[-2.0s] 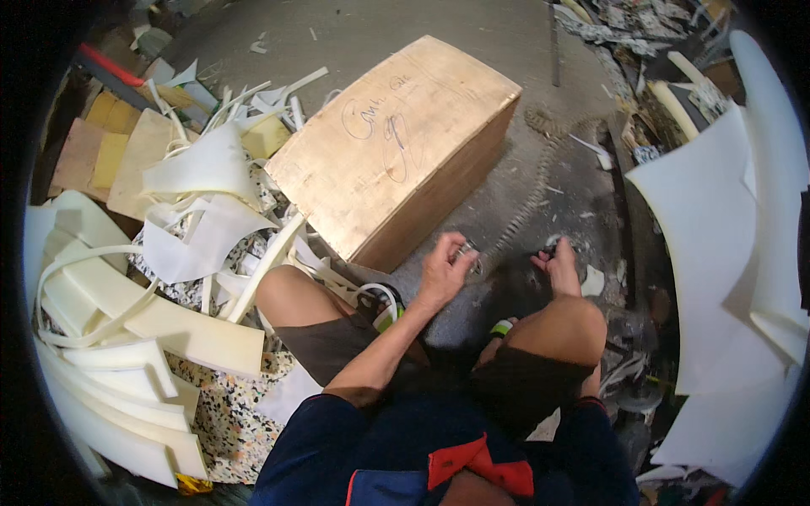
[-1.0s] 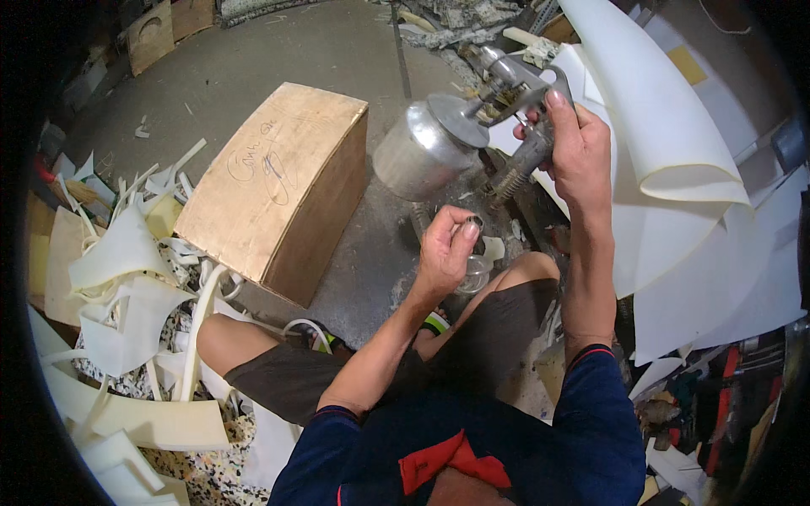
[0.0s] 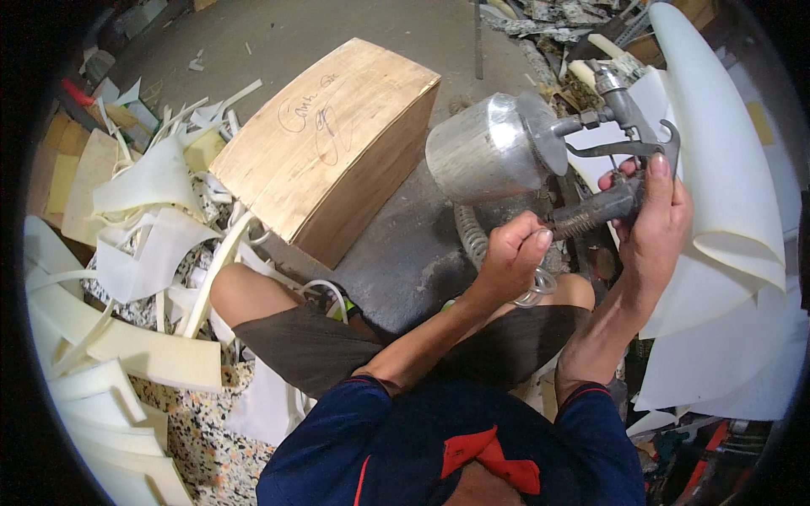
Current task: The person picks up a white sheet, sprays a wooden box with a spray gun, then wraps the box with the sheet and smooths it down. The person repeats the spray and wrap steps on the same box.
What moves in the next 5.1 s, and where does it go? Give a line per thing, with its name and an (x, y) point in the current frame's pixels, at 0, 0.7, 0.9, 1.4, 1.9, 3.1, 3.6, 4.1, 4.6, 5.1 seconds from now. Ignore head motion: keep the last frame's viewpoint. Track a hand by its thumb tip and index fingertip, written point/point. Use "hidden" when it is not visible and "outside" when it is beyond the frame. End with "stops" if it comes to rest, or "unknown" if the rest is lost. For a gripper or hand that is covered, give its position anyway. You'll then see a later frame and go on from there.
metal spray gun with cup: (551, 145) (499, 177) (469, 200) (385, 277) (356, 293) (398, 279) (380, 252) (384, 265) (393, 294) (417, 286)
coiled air hose: (473, 238) (447, 251) (483, 299) (442, 209) (427, 241) (452, 221) (473, 227) (462, 204) (458, 235) (466, 226)
left hand: (545, 232)/(542, 242) (509, 255)/(503, 262) (461, 280)/(458, 279) (220, 209)/(218, 200) (163, 282)/(170, 274) (266, 297)/(255, 298) (452, 303)/(461, 289) (461, 310)/(466, 293) (449, 416)/(440, 389) (436, 407)/(424, 382)
right hand: (659, 151)/(627, 164) (540, 219)/(547, 181) (504, 227)/(508, 199) (405, 288)/(403, 266) (361, 300)/(362, 270) (417, 291)/(411, 268) (430, 294)/(429, 287) (433, 297)/(435, 283) (410, 304)/(406, 278) (429, 290)/(425, 270)

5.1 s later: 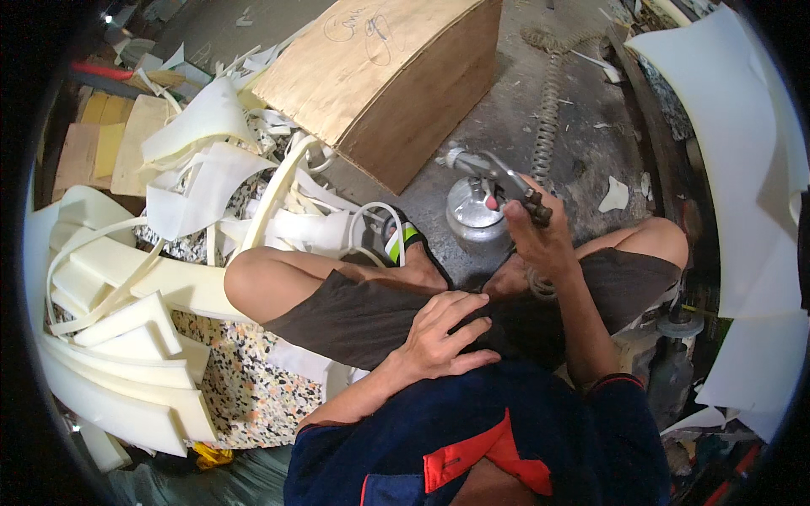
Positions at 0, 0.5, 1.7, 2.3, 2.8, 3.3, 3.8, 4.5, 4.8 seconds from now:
metal spray gun with cup: (486, 199) (511, 156) (534, 71) (523, 88) (530, 113) (512, 128) (494, 172) (492, 100) (483, 89)
curved plywood box: (385, 78) (385, 78) (373, 60) (363, 68) (360, 71) (357, 79) (362, 79) (367, 57) (367, 61)
coiled air hose: (547, 129) (558, 100) (559, 154) (550, 154) (553, 162) (545, 89) (537, 107) (529, 49) (519, 44)
left hand: (494, 356)/(485, 323) (476, 337)/(461, 307) (258, 77)/(239, 95) (241, 77)/(253, 86) (240, 74)/(255, 81) (243, 73)/(256, 79) (247, 69)/(261, 73) (253, 68)/(260, 75) (255, 71)/(248, 83)
right hand: (501, 203)/(497, 182) (528, 142)/(522, 152) (594, 29)/(559, 42) (567, 46)/(542, 63) (551, 80)/(541, 97) (514, 114)/(522, 127) (503, 154)/(510, 170) (512, 85)/(513, 109) (498, 77)/(501, 95)

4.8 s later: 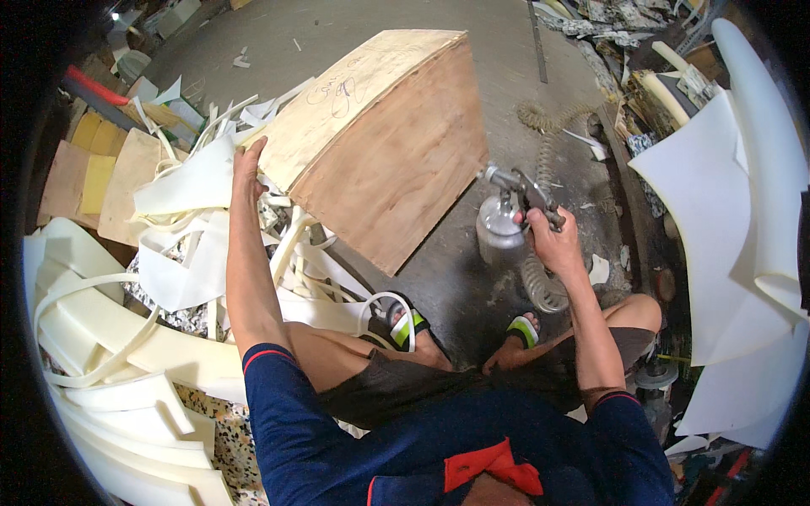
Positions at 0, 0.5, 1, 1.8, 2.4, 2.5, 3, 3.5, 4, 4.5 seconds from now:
metal spray gun with cup: (509, 213) (507, 196) (524, 226) (471, 220) (455, 184) (459, 193) (461, 229) (435, 210) (412, 207) (436, 181)
curved plywood box: (377, 144) (384, 141) (371, 147) (316, 151) (315, 152) (314, 148) (323, 143) (316, 141) (312, 134) (313, 130)
coiled air hose: (545, 171) (518, 281) (550, 171) (543, 192) (536, 175) (536, 173) (537, 190) (524, 170) (516, 158) (530, 146)
left hand: (261, 138)/(250, 146) (281, 123)/(268, 118) (262, 124)/(261, 129) (216, 168)/(221, 179) (212, 176)/(219, 184) (215, 178)/(220, 186) (226, 170)/(227, 175) (231, 170)/(229, 174) stops
right hand: (525, 207)/(522, 217) (528, 185)/(522, 203) (539, 221)/(530, 232) (475, 217)/(473, 213) (458, 179)/(462, 187) (464, 185)/(467, 197) (459, 199)/(464, 220) (455, 186)/(444, 198) (444, 178)/(434, 201) (450, 163)/(451, 183)

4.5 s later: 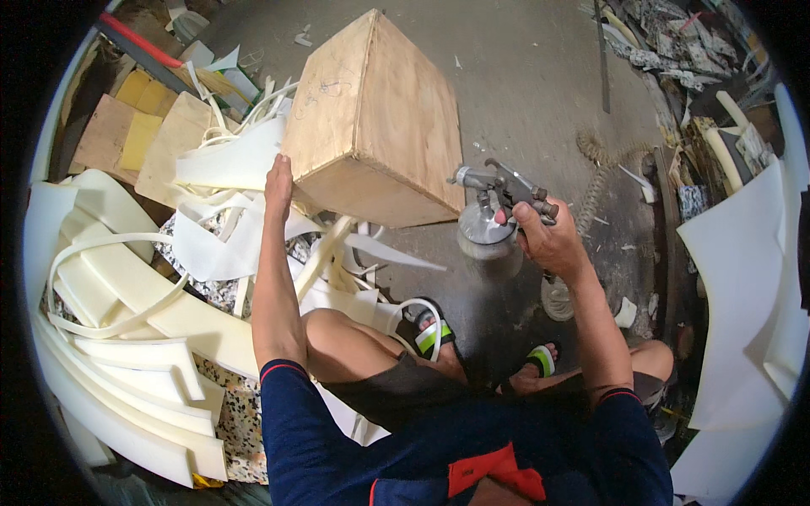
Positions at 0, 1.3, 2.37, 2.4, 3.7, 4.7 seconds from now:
metal spray gun with cup: (495, 216) (519, 171) (519, 215) (517, 210) (485, 89) (575, 258)
curved plywood box: (372, 126) hidden (378, 132) (379, 130) (379, 120) (432, 118)
coiled air hose: (592, 200) (595, 185) (592, 207) (592, 205) (541, 179) (612, 215)
right hand: (512, 203)/(508, 220) (525, 159)/(526, 176) (519, 202)/(523, 212) (518, 195)/(521, 205) (491, 62)/(496, 83) (591, 264)/(581, 269)

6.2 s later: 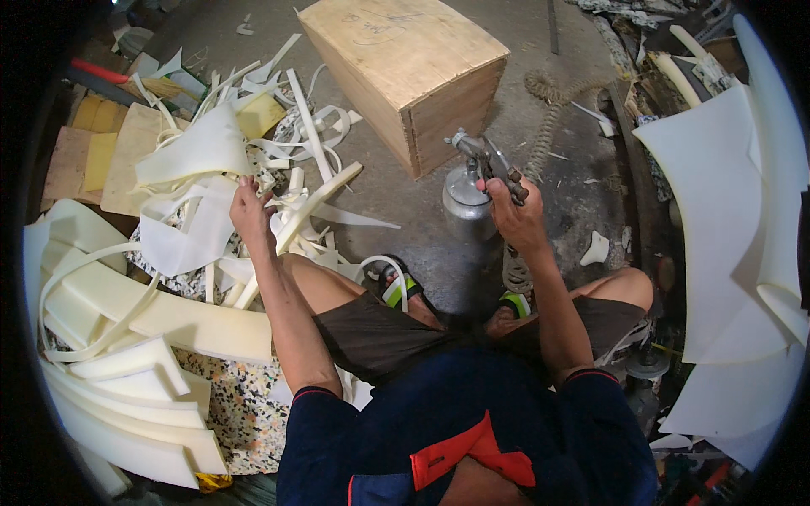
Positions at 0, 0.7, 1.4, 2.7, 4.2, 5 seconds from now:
metal spray gun with cup: (477, 185) (513, 165) (523, 174) (492, 182) (419, 214) (403, 161)
curved plywood box: (408, 73) (408, 73) (408, 65) (387, 69) (398, 92) (390, 57)
coiled air hose: (540, 149) (564, 129) (537, 213) (541, 119) (504, 162) (492, 113)
left hand: (243, 178)/(253, 178) (281, 139)/(291, 145) (358, 67)/(353, 77) (309, 3)/(315, 17) outside (329, 1)/(325, 20)
right hand: (487, 178)/(486, 185) (539, 151)/(525, 169) (582, 150)/(553, 157) (537, 161)/(515, 168) (437, 202)/(430, 212) (407, 179)/(415, 159)

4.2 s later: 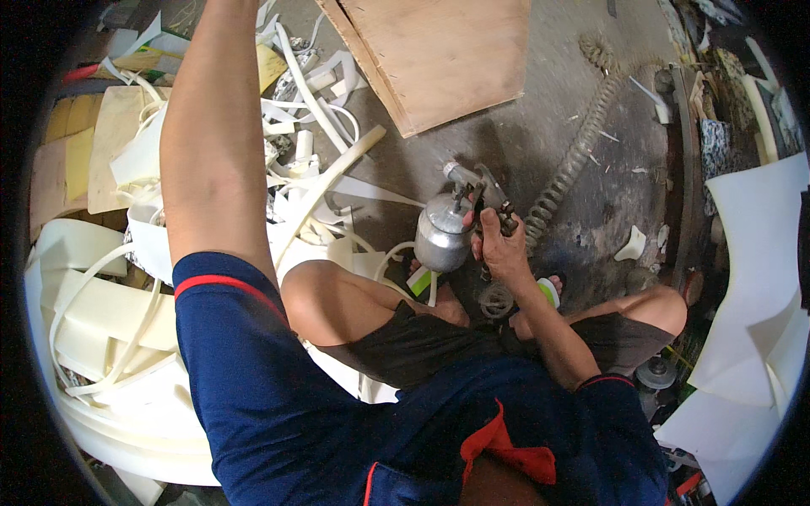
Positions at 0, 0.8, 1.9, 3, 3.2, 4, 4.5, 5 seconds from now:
metal spray gun with cup: (458, 216) (454, 186) (515, 109) (534, 179) (549, 189) (564, 208) (554, 212) (577, 229)
curved plywood box: (437, 53) (422, 3) outside (427, 12) (426, 12) (429, 19) (422, 19) (429, 10)
coiled air hose: (570, 164) (596, 143) (574, 256) (622, 129) (623, 133) (614, 142) (610, 150) (616, 141)
right hand: (482, 207)/(470, 210) (461, 219)/(471, 181) (528, 138)/(538, 86) (556, 184)/(554, 166) (574, 195)/(563, 180) (571, 219)/(577, 196) (554, 213)/(564, 196) (592, 234)/(590, 222)

